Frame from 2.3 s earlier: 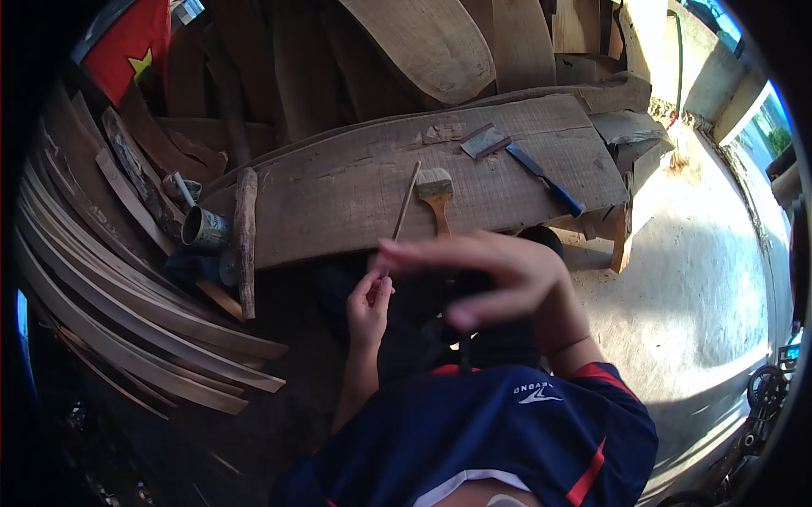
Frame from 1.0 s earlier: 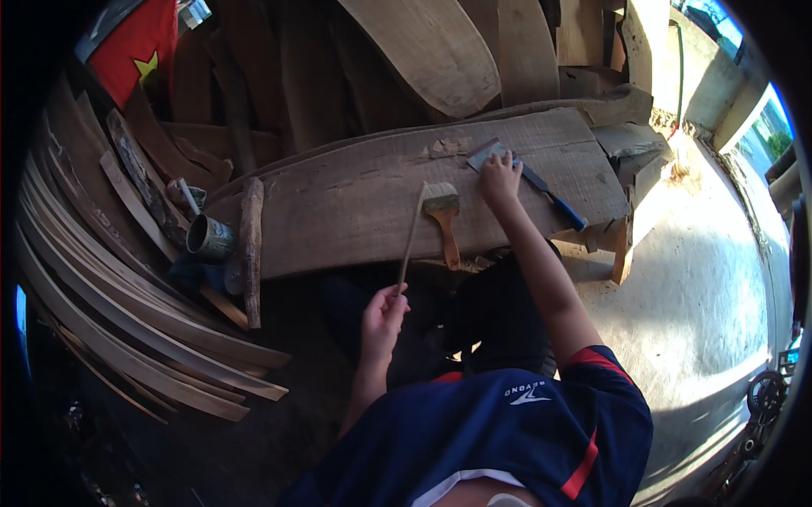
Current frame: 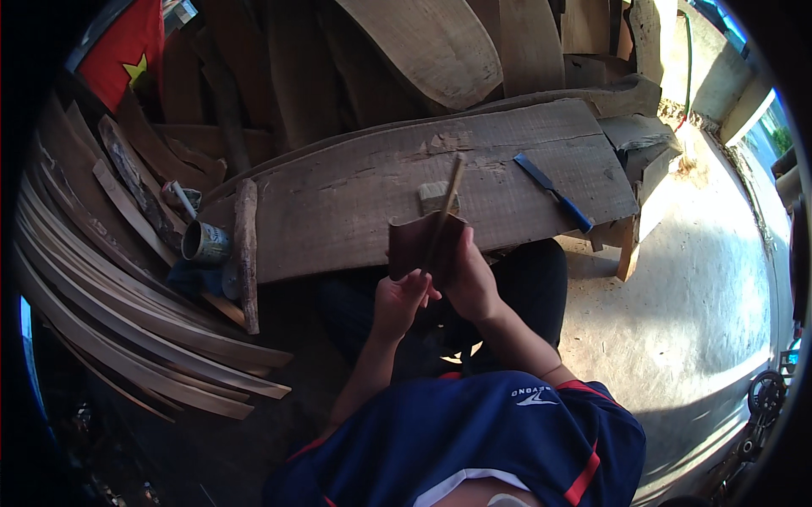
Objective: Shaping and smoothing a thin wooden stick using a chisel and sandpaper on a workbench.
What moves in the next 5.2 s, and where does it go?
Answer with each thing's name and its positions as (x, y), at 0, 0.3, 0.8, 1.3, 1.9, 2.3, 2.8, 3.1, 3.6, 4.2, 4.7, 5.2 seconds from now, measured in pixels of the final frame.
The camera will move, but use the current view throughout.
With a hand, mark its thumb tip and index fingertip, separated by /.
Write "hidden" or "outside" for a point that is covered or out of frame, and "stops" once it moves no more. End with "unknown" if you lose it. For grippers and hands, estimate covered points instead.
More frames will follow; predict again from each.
thin wooden stick: (440, 223) (451, 249) (466, 242) (471, 249) (474, 254) (470, 258) (444, 262) (453, 265) (456, 263) (489, 277) (475, 253) (467, 257)
reddish-brown sandpaper sheet: (426, 247) (470, 230) (456, 259) (465, 255) (488, 232) (499, 220) (429, 264) (477, 239) (442, 274) (491, 272) (513, 213) (501, 220)
left hand: (427, 274)/(431, 282) (423, 290)/(420, 299) (438, 284)/(431, 278) (430, 285)/(422, 286) (434, 291)/(428, 297) (434, 292)/(436, 296) (436, 270)/(442, 272) (441, 278)/(442, 292) (459, 268)/(471, 266) (464, 284)/(454, 299) (427, 295)/(436, 301) (418, 294)/(419, 299)
right hand: (477, 223)/(426, 222) (519, 214)/(458, 205) (503, 246)/(450, 236) (523, 236)/(467, 228) (544, 221)/(490, 205) (546, 220)/(494, 196) (451, 275)/(430, 264) (515, 242)/(480, 239) (466, 272)/(434, 270) (521, 271)/(491, 258) (554, 214)/(535, 196) (547, 219)/(511, 200)

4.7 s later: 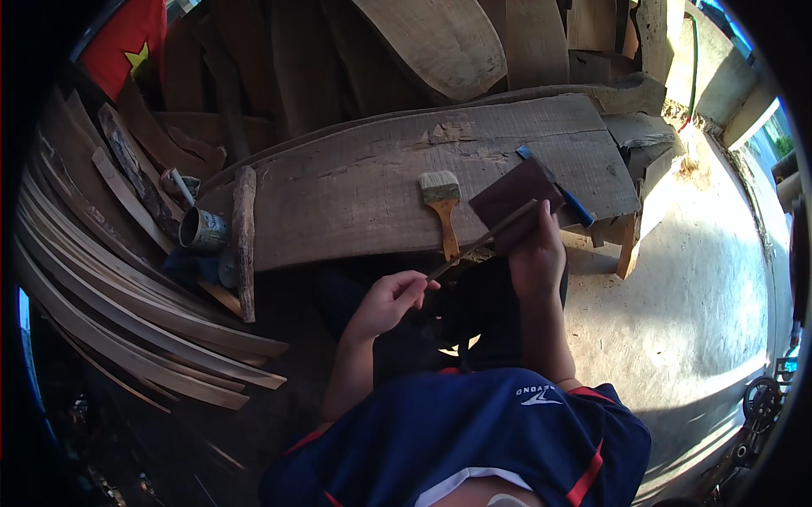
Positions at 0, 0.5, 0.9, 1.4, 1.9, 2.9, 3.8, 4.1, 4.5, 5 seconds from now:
thin wooden stick: (477, 243) (469, 247) (467, 241) (470, 242) (473, 243) (495, 265) (493, 243) (497, 235) (400, 191) (454, 250)
reddish-brown sandpaper sheet: (516, 204) (504, 210) (493, 216) (510, 215) (477, 232) (488, 268) (459, 252) (486, 231) (499, 210) (524, 204)
left hand: (428, 284)/(437, 291) (418, 283)/(419, 288) (415, 270)/(411, 273) (410, 267)/(407, 275) (420, 263)/(419, 274) (445, 284)/(441, 300) (442, 269)/(433, 272) (444, 260)/(434, 267) (415, 241)/(411, 263) (420, 266)/(419, 271)
right hand: (559, 206)/(540, 187) (552, 211)/(516, 190) (536, 216)/(504, 196) (549, 219)/(518, 195) (522, 232)/(490, 210) (520, 257)/(490, 267) (520, 253)/(474, 232) (532, 238)/(500, 211) (539, 223)/(509, 198) (558, 213)/(530, 191)

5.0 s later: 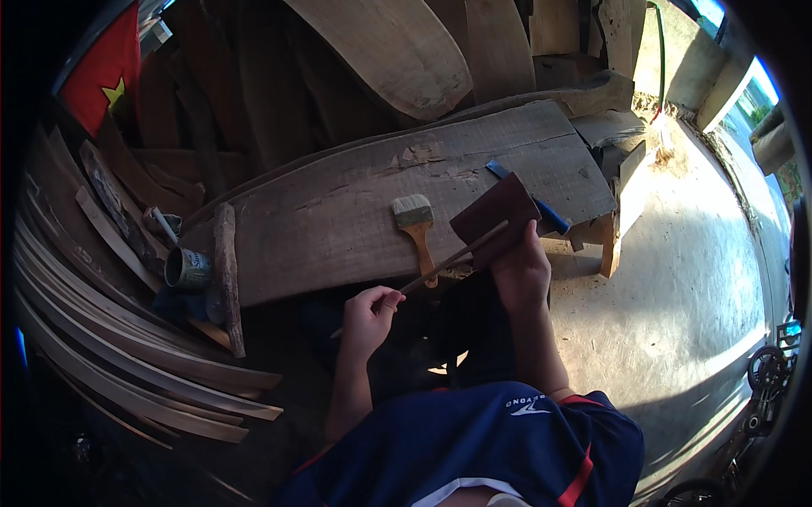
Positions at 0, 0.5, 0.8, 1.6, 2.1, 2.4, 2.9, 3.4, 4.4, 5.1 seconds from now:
thin wooden stick: (431, 273) (443, 264) (435, 266) (434, 267) (465, 254) (449, 266) (458, 256) (468, 251) (485, 231) (448, 194)
reddish-brown sandpaper sheet: (496, 221) (460, 242) (485, 226) (459, 246) (453, 249) (498, 232) (467, 238) (446, 256) (441, 249) (476, 210)
left hand: (399, 291)/(399, 296) (414, 280)/(414, 285) (407, 280)/(402, 282) (405, 279)/(401, 280) (427, 278)/(424, 279) (410, 289)/(403, 285) (416, 289)/(408, 290) (431, 289)/(417, 291) (423, 282)/(417, 278) (402, 285)/(404, 280)
right hand: (531, 226)/(501, 207) (499, 247)/(472, 229) (517, 235)/(487, 224) (500, 254)/(472, 233) (478, 257)/(460, 238) (519, 232)/(504, 226) (482, 240)/(468, 235) (459, 257)/(449, 253) (453, 255)/(445, 247) (484, 214)/(481, 200)

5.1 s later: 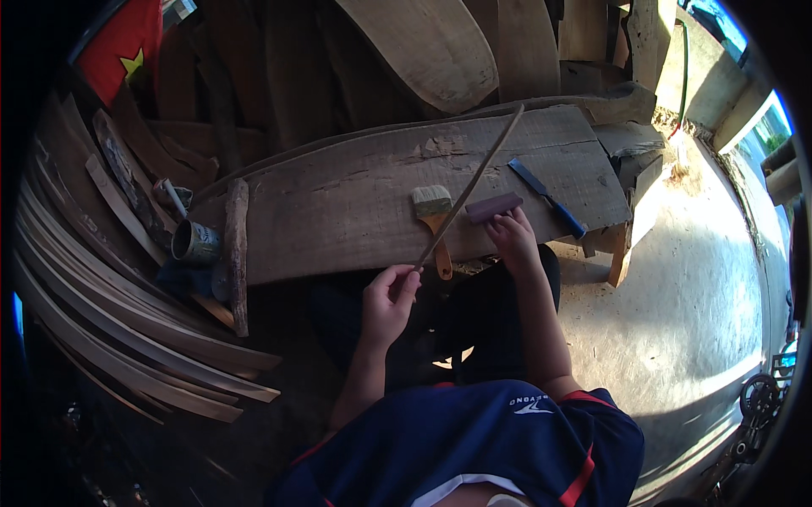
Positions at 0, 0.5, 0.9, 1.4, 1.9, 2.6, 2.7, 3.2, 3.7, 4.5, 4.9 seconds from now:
thin wooden stick: (469, 188) (486, 202) (519, 212) (533, 179) (538, 195) (542, 251) (545, 260) (559, 266) (552, 256) (489, 198) (499, 207)
wooden-handled paintbrush: (435, 218) (435, 218) (435, 218) (435, 221) (399, 225) (410, 222) stops
blue-handled chisel: (547, 198) (547, 198) (547, 198) (547, 198) (547, 198) (547, 198) (547, 198) (551, 200) (532, 198) (381, 146) (424, 149)
left hand: (416, 275)/(419, 270) (433, 283)/(432, 274) (454, 291)/(444, 272) (444, 281)/(452, 258) (363, 267)/(360, 252) (435, 247)/(428, 223) (462, 220)/(464, 208) (539, 216)/(555, 199) (525, 196)/(529, 195) (376, 94)/(382, 129) (441, 107)/(439, 145)
right hand: (502, 211)/(499, 197) (538, 171)/(527, 149) (590, 154)/(574, 149) (591, 152)/(582, 145) (599, 178)/(595, 173) (600, 274)/(602, 266) (596, 284)/(599, 279) (592, 274)/(595, 273) (587, 255)/(591, 247) (518, 174)/(521, 165) (519, 189)/(523, 187)

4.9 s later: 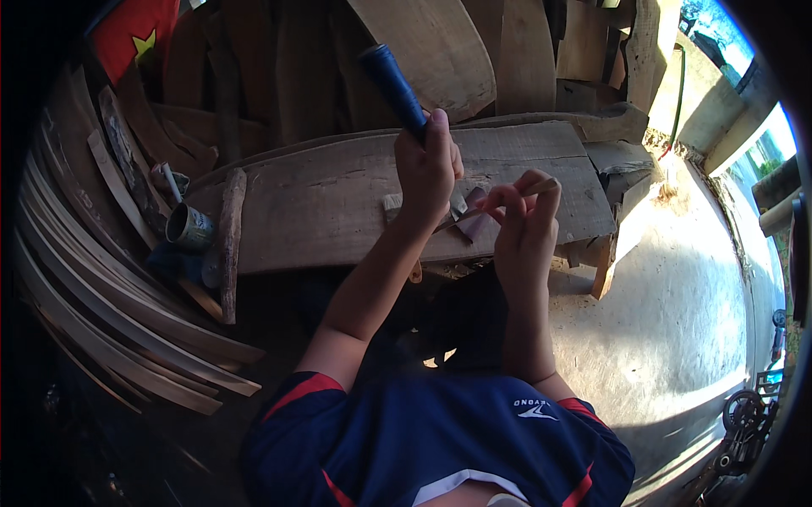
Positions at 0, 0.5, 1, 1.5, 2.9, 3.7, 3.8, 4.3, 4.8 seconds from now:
thin wooden stick: (490, 205) (486, 213) (479, 212) (468, 212) (484, 206) (485, 210) (484, 209) (480, 202) (485, 202)
blue-handled chisel: (426, 143) (436, 160) (424, 160) (420, 151) (407, 162) (438, 172) (435, 170) (426, 161) (425, 165)
left hand: (443, 111)/(438, 145) (455, 135)/(450, 166) (440, 129)/(437, 163) (432, 123)/(435, 155) (429, 135)/(433, 164) (453, 138)/(451, 170) (450, 139)/(449, 170) (444, 133)/(443, 162) (440, 136)/(440, 164)
right hand: (509, 190)/(512, 189) (503, 204)/(505, 192) (493, 203)/(499, 190) (485, 201)/(489, 185) (503, 192)/(506, 190) (505, 196)/(505, 189) (504, 197)/(505, 189) (499, 190)/(503, 184) (504, 191)/(506, 182)

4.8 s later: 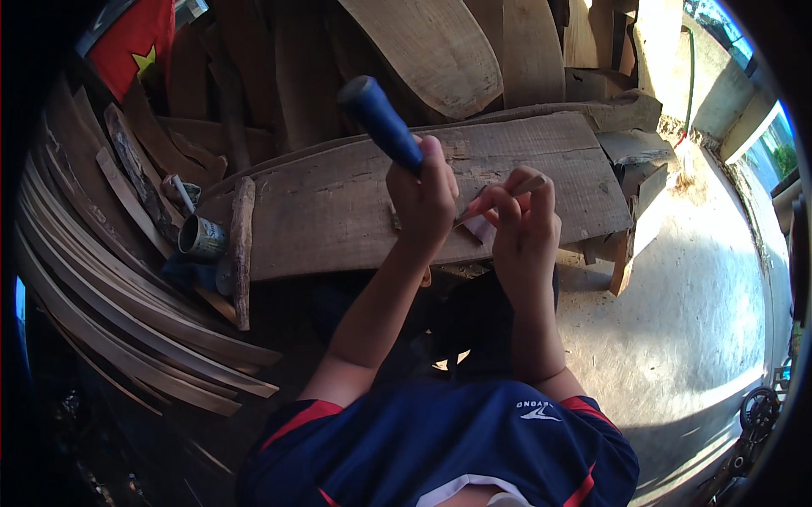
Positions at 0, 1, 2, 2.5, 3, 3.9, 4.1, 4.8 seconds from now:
thin wooden stick: (483, 205) (488, 205) (492, 209) (502, 209) (506, 206) (484, 193) (470, 186) (451, 182)
blue-handled chisel: (420, 169) (427, 174) (418, 175) (423, 179) (403, 190) (400, 165) (385, 140) (382, 110)
left hand: (433, 138)/(436, 167) (435, 148)/(441, 176) (439, 152)/(439, 176) (431, 147)/(433, 176) (406, 160)/(414, 185) (400, 128)/(410, 167) (376, 99)/(398, 139) (375, 67)/(397, 92)
right hand: (504, 193)/(506, 184) (504, 191)/(506, 183) (515, 197)/(517, 186) (524, 196)/(527, 189) (519, 183)/(533, 183) (485, 173)/(488, 178) (468, 164)/(479, 166) (450, 143)/(462, 155)

